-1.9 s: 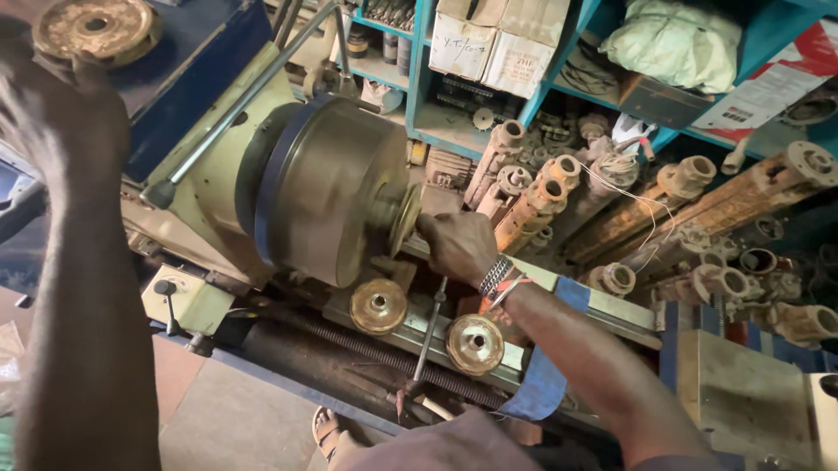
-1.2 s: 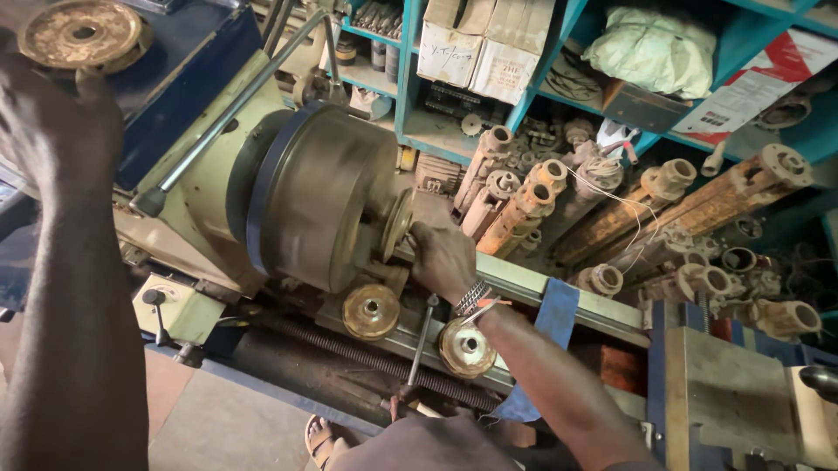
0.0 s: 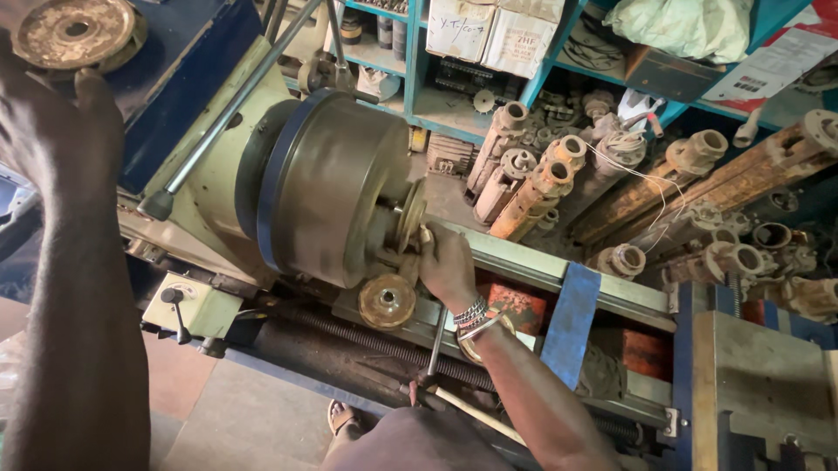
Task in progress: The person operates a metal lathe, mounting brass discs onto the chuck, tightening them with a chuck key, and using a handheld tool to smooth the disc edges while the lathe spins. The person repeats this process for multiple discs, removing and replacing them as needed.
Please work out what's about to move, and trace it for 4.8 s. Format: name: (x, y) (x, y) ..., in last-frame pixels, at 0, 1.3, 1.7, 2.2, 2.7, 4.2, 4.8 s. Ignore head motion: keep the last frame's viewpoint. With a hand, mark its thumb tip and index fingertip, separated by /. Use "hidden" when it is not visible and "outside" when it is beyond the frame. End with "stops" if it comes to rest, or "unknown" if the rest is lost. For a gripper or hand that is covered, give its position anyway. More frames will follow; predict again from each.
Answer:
left hand: (86, 106)/outside (81, 110)/outside (79, 107)/outside (76, 103)/(2, 52) (80, 100)/(15, 67) (50, 99)/outside (59, 95)/outside

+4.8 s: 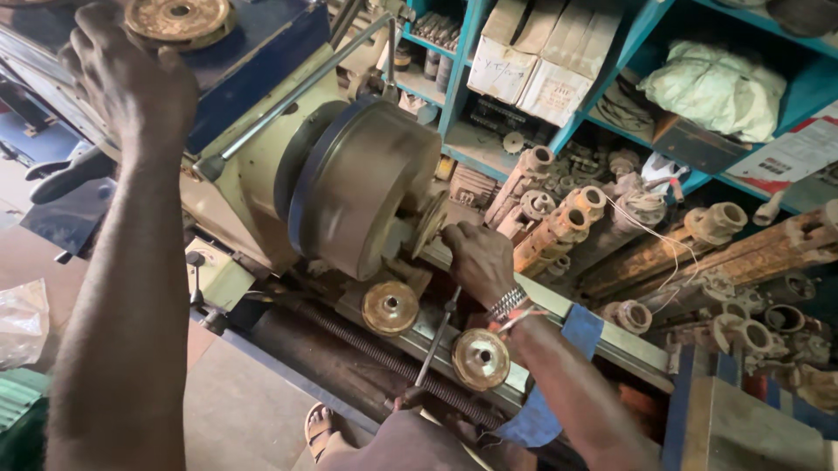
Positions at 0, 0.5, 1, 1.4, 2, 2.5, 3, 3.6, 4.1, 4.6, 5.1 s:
left hand: (166, 63)/(110, 18) (167, 67)/(111, 20) (172, 63)/(107, 23) (167, 64)/(101, 19) (170, 72)/(98, 23) (165, 74)/(97, 26) (170, 74)/(106, 31) (168, 71)/(104, 23) (174, 77)/(118, 29) (171, 77)/(132, 49) (171, 85)/(124, 48)
right hand: (456, 248)/(448, 238) (444, 235)/(449, 240) (447, 239)/(454, 247) (454, 250)/(451, 246) (448, 250)/(458, 252) (444, 243)/(461, 249) (448, 243)/(462, 245) (448, 242)/(464, 244) (448, 237)/(458, 232) (448, 233)/(459, 234) (461, 240)/(474, 244)

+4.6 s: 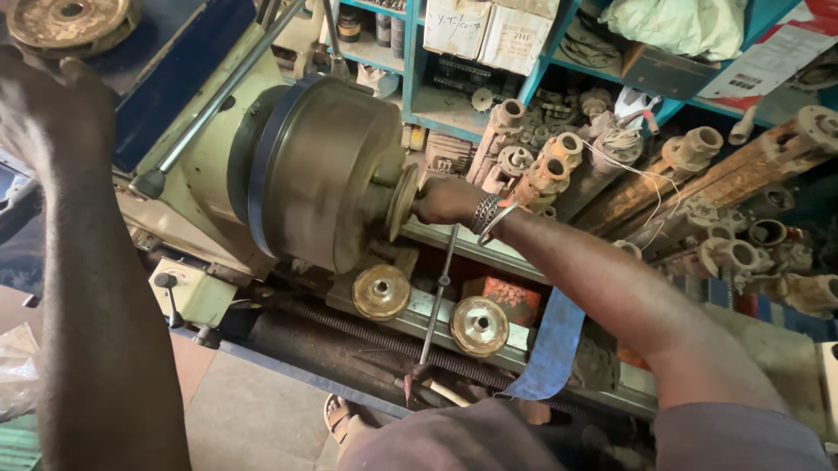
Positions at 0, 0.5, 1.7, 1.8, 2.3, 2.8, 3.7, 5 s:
small piece of sandpaper: (418, 203) (420, 201) (405, 218) (408, 220) stops
left hand: (71, 88)/(16, 62) (72, 96)/(4, 62) (88, 98)/(70, 92) (69, 88)/(67, 85) (96, 100)/(74, 98) (71, 78)/(64, 74) (85, 80)/(44, 62) (78, 79)/(65, 75)
right hand: (411, 205)/(424, 203) (425, 209)/(439, 211) (415, 230)/(411, 221) (416, 228)/(412, 217) (409, 225)/(415, 220) (403, 243)/(416, 224) (411, 239)/(417, 229) (417, 245)/(419, 223)

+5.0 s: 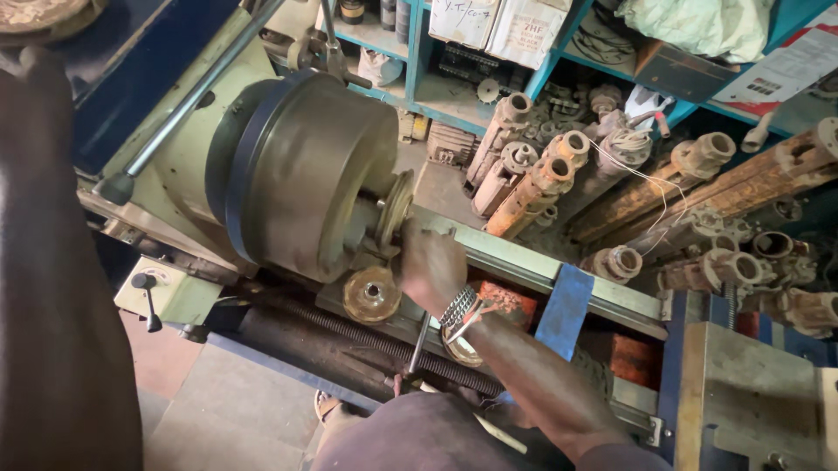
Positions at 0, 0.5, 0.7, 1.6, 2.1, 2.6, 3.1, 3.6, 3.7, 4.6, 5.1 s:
steel T-handle chuck key: (424, 334) (424, 334) (424, 334) (424, 334) (413, 311) hidden hidden hidden hidden outside (135, 128)
small piece of sandpaper: (406, 229) (422, 279) (504, 313) (499, 377) stops
left hand: (36, 60)/(22, 54) (63, 123)/(63, 140) (136, 233)/(98, 244) (106, 318)/(85, 300) (163, 390)/(199, 388) (226, 378)/(221, 345) (182, 414)/(175, 389) (122, 394)/(108, 368) (66, 402)/(33, 378) (232, 228)/(174, 184) outside
right hand: (410, 258)/(413, 234) (430, 294)/(425, 278) (499, 318)/(502, 315) (418, 293)/(445, 282) (433, 261)/(452, 263) (340, 170)/(360, 156) (209, 140)/(210, 123) (173, 219)/(165, 211) (178, 219)/(182, 209) (297, 197)/(352, 192) (363, 106)/(385, 104)

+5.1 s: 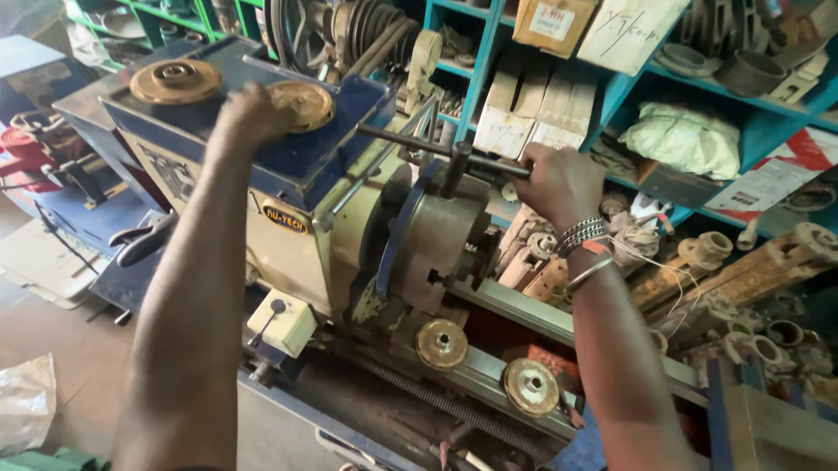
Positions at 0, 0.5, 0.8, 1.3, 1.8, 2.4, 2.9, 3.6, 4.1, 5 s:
brass impeller disc: (490, 251) (490, 251) (490, 251) (490, 251) (490, 251) (490, 251) (498, 256) (638, 355) (668, 421) (164, 106)
flat brass impeller disc: (296, 106) (358, 91) stops
brass impeller disc with raised hub: (175, 81) (175, 81) (175, 81) (271, 83) (288, 84) stops
steel T-handle chuck key: (457, 158) (460, 155) (461, 153) (458, 159) (453, 156) (450, 127) (452, 154) (466, 151) stops
left hand: (293, 97)/(250, 69) (357, 84)/(330, 51) (270, 60)/(217, 16) (292, 115)/(266, 62) (401, 152)/(404, 111) (457, 140)/(402, 127) (473, 172)/(431, 155) (627, 428)/(590, 347) (698, 432)/(666, 393) (149, 95)/(129, 88)
right hand: (512, 170)/(526, 170) (517, 175)/(529, 172) (512, 176)/(526, 172) (511, 179)/(521, 168) (508, 178)/(531, 183) (509, 145)/(537, 154) (480, 271)/(515, 208) (667, 357)/(609, 290) (660, 354)/(580, 323) (570, 427)/(568, 383)

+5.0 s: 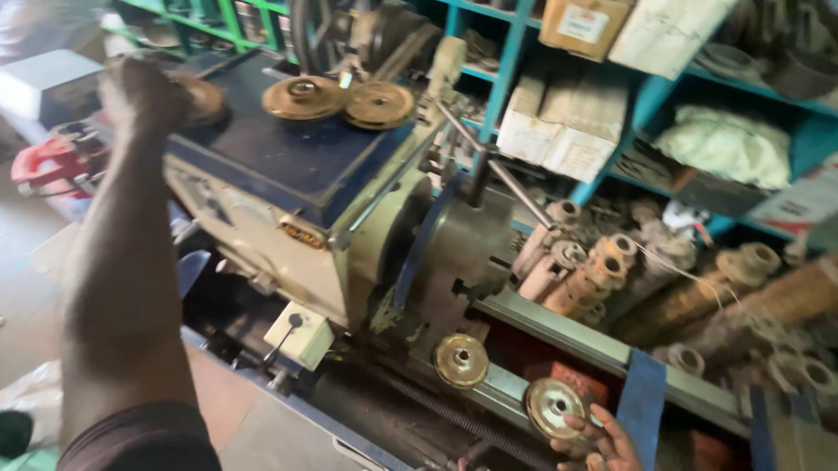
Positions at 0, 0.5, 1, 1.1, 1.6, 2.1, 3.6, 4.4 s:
brass impeller disc: (191, 102) hidden hidden hidden hidden hidden (180, 84) (180, 84)
brass impeller disc: (557, 408) (575, 418) (574, 403) (591, 393) (578, 365) (568, 298) (528, 282) (507, 282)
steel T-handle chuck key: (483, 158) (483, 158) (483, 158) (483, 158) (483, 158) (483, 158) (501, 161) (495, 158)
right hand: (595, 449)/(595, 401) (582, 423)/(601, 393) (563, 439)/(575, 370) (581, 432)/(590, 357) (586, 426)/(609, 335) (554, 333)/(582, 262) (503, 317)/(545, 239) (531, 157)/(564, 195)

